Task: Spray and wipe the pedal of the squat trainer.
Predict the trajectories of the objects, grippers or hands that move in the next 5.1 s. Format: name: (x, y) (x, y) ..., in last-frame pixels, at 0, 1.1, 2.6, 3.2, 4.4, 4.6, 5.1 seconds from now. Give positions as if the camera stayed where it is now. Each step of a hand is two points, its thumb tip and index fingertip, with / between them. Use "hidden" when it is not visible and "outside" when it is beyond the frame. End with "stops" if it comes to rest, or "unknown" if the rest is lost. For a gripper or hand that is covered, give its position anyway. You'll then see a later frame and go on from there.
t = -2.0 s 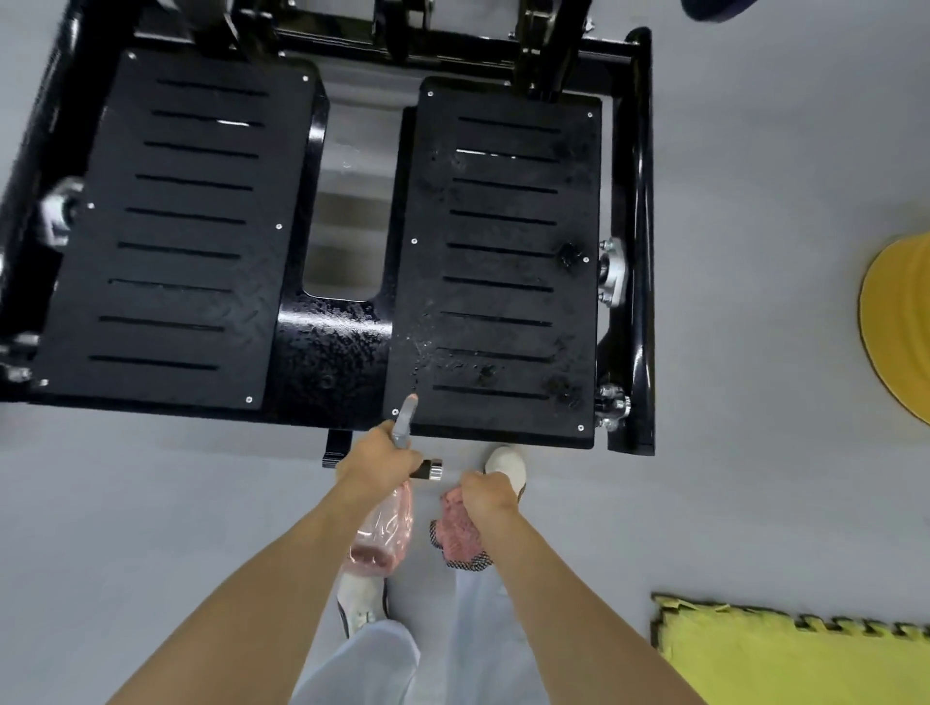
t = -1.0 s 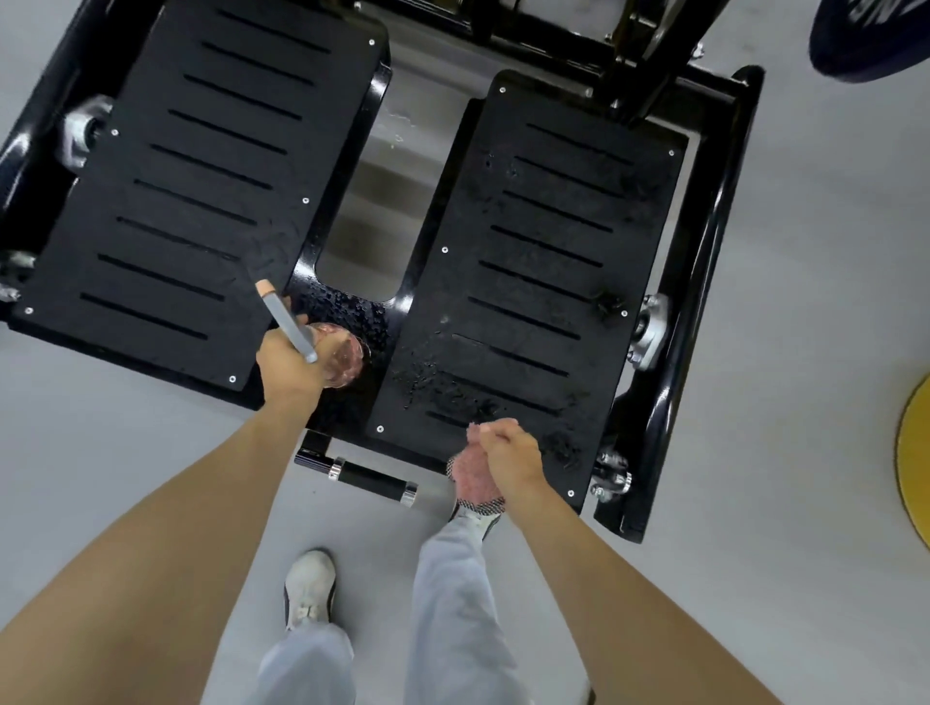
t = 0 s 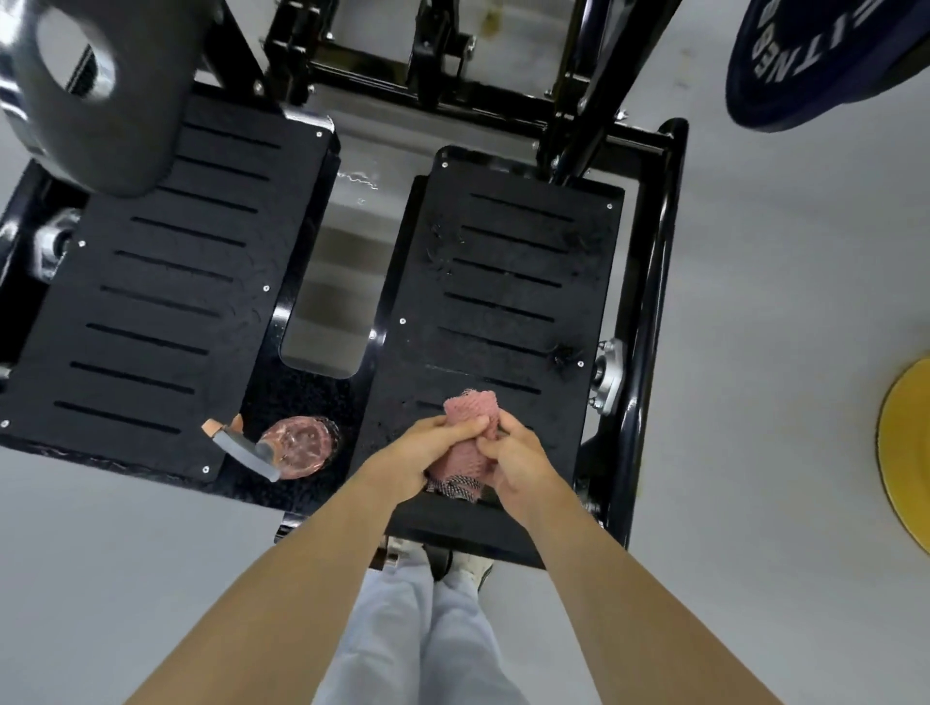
pink cleaning cloth: (464, 443) (500, 321) (468, 172) (511, 194) (604, 240) (598, 195) (575, 239)
left hand: (492, 427)/(487, 432) (503, 285)/(498, 292) (454, 206)/(466, 166) (480, 210)/(519, 174) (596, 251)/(627, 235) (570, 213)/(600, 172) (553, 252)/(594, 223)
right hand: (476, 447)/(467, 412) (521, 311)/(541, 299) (569, 251)/(593, 230) (577, 261)/(602, 240) (595, 280)/(602, 265) (597, 285)/(602, 264) (593, 289)/(603, 281)

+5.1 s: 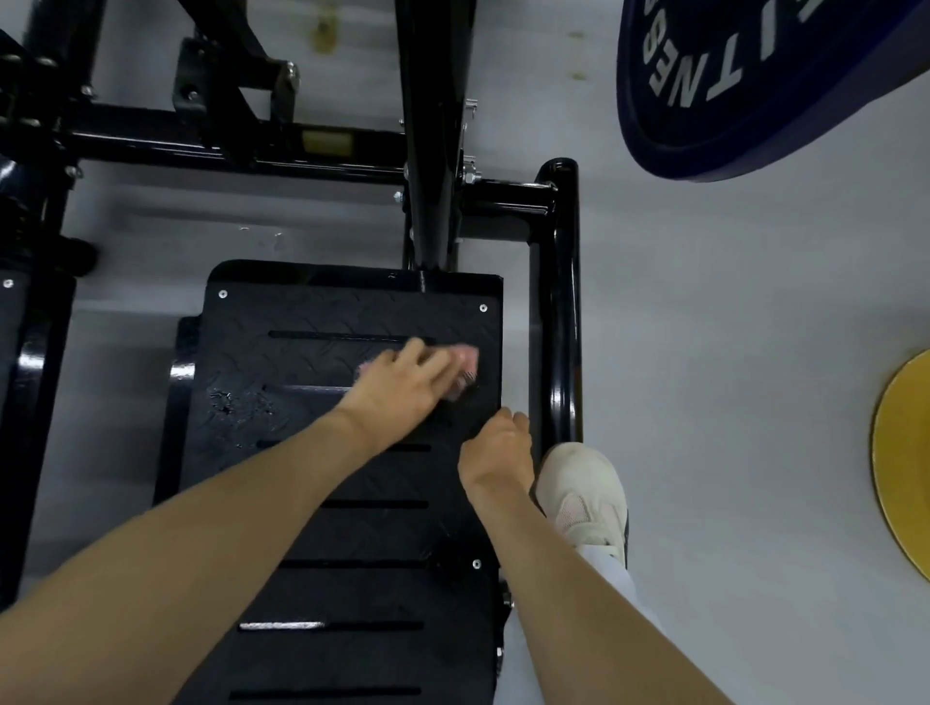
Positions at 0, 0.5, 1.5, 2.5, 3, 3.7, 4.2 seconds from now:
pink cleaning cloth: (440, 369) (424, 371) (217, 371) (233, 407) (377, 446) (400, 444) (444, 449)
left hand: (412, 393)/(462, 343) (397, 394)/(439, 342) (226, 414)/(211, 341) (214, 467)/(225, 390) (350, 467)/(393, 411) (379, 458)/(426, 411) (428, 460)/(479, 426)
right hand: (477, 442)/(495, 417) (471, 457)/(507, 400) (410, 457)/(426, 375) (404, 471)/(438, 414) (415, 478)/(453, 423) (430, 488)/(475, 437) (475, 486)/(511, 427)

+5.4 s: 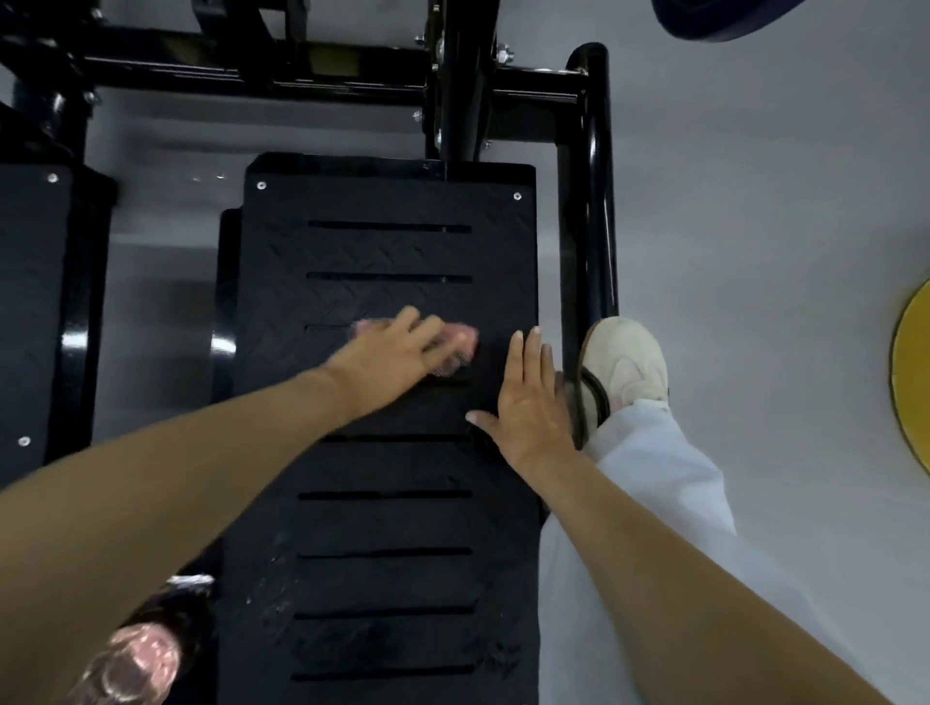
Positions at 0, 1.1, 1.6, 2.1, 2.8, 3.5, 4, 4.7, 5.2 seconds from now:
pink cleaning cloth: (436, 346) (330, 379) (435, 346) (376, 317) (347, 301) (466, 306) (450, 302) (521, 402) (517, 397)
left hand: (403, 356)/(465, 323) (294, 409)/(325, 343) (414, 374)/(442, 312) (377, 347)/(368, 284) (346, 332)/(341, 268) (451, 344)/(481, 283) (430, 336)/(466, 272) (503, 420)/(566, 385) (510, 413)/(546, 371)
right hand: (470, 409)/(521, 330) (461, 505)/(511, 405) (462, 503)/(512, 405) (463, 503)/(513, 407) (464, 502)/(516, 407) (464, 501)/(516, 407) (466, 496)/(517, 405) (463, 495)/(517, 417) (465, 496)/(516, 417)

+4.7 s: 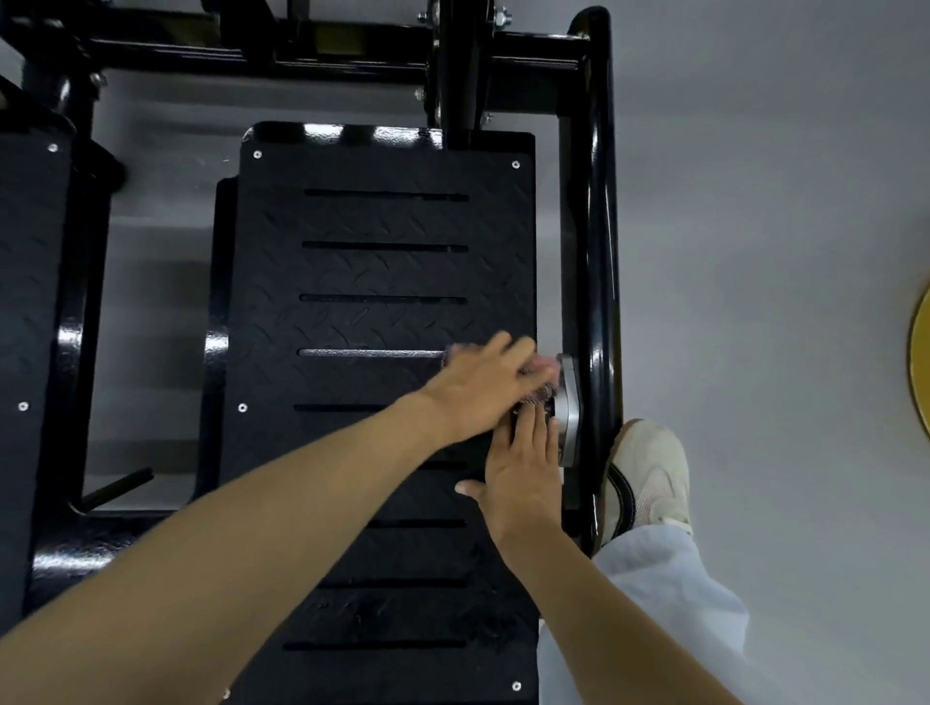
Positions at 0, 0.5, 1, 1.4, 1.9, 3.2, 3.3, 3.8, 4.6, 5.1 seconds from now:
pink cleaning cloth: (516, 374) (512, 369) (363, 323) (375, 350) (309, 365) (450, 407) (418, 395) (382, 379) (497, 416) (512, 382)
left hand: (498, 392)/(562, 356) (505, 385)/(542, 342) (365, 356)/(359, 282) (357, 378)/(388, 313) (305, 404)/(316, 328) (462, 472)/(470, 382) (400, 465)/(417, 383) (392, 411)/(384, 334) (468, 436)/(534, 404) (487, 410)/(546, 356)
right hand: (457, 468)/(512, 389) (458, 469)/(512, 390) (457, 472)/(519, 388) (457, 471)/(515, 387) (455, 473)/(515, 387) (458, 473)/(515, 388) (457, 473)/(516, 388) (455, 470)/(522, 385) (480, 521)/(528, 470) (485, 539)/(534, 487)

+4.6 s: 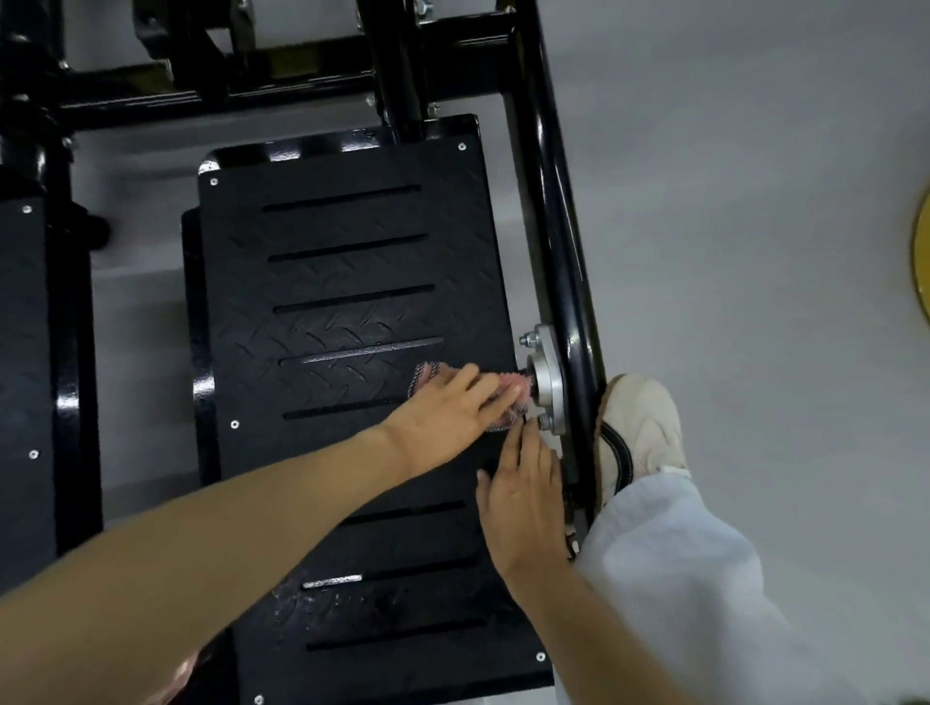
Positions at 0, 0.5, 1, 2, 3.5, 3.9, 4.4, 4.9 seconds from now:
pink cleaning cloth: (480, 394) (488, 358) (464, 356) (352, 420) (264, 325) (442, 428) (470, 444) (379, 476)
left hand: (455, 418)/(514, 376) (468, 390)/(517, 326) (446, 393)/(490, 326) (339, 454)/(365, 381) (281, 354)/(247, 295) (421, 457)/(461, 391) (477, 482)/(482, 409) (400, 513)/(374, 441)
right hand: (481, 500)/(521, 443) (488, 517)/(529, 459) (501, 488)/(530, 440) (451, 522)/(506, 438) (426, 557)/(475, 443) (438, 571)/(500, 473) (505, 557)/(521, 477) (507, 607)/(527, 488)

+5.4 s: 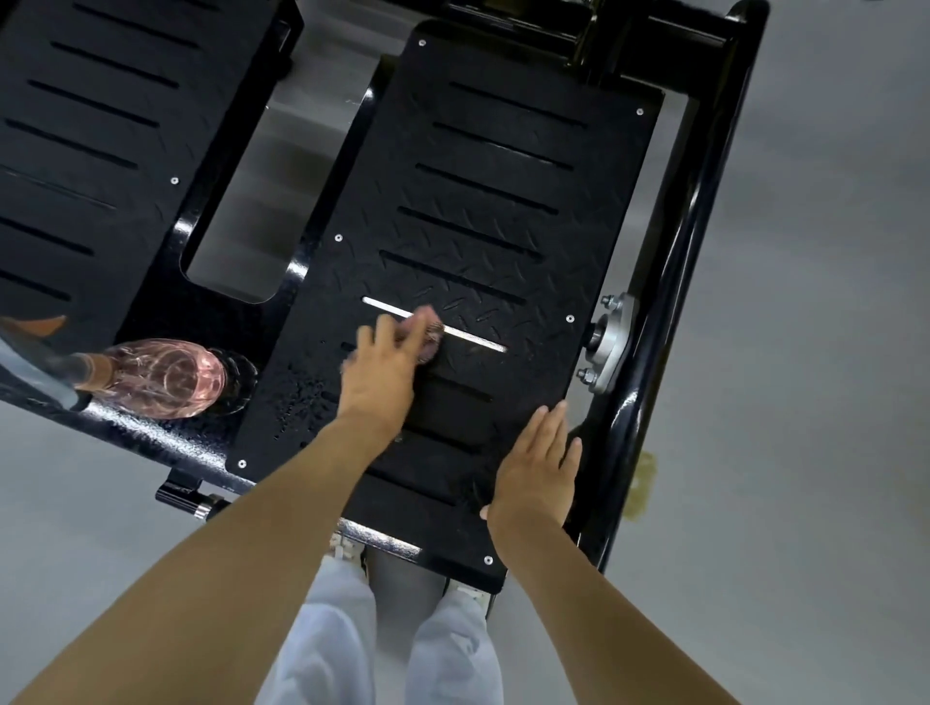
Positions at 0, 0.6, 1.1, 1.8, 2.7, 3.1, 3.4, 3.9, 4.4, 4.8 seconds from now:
pink cleaning cloth: (407, 339) (337, 308) (346, 346) (290, 354) (443, 414) (497, 389) (522, 442) (535, 341) (522, 301) (525, 457)
left hand: (389, 378)/(418, 306) (310, 354)/(343, 283) (320, 386)/(359, 316) (281, 406)/(295, 327) (438, 453)/(461, 379) (468, 405)/(531, 359) (499, 462)/(569, 422) (507, 383)/(557, 313) (499, 339)/(532, 271) (485, 495)/(555, 443)
right hand: (493, 497)/(554, 408) (502, 470)/(522, 387) (497, 488)/(523, 390) (499, 496)/(523, 391) (485, 499)/(563, 431) (532, 504)/(523, 454) (550, 509)/(527, 491) (555, 514)/(525, 494) (560, 512)/(531, 494) (551, 508)/(541, 472)

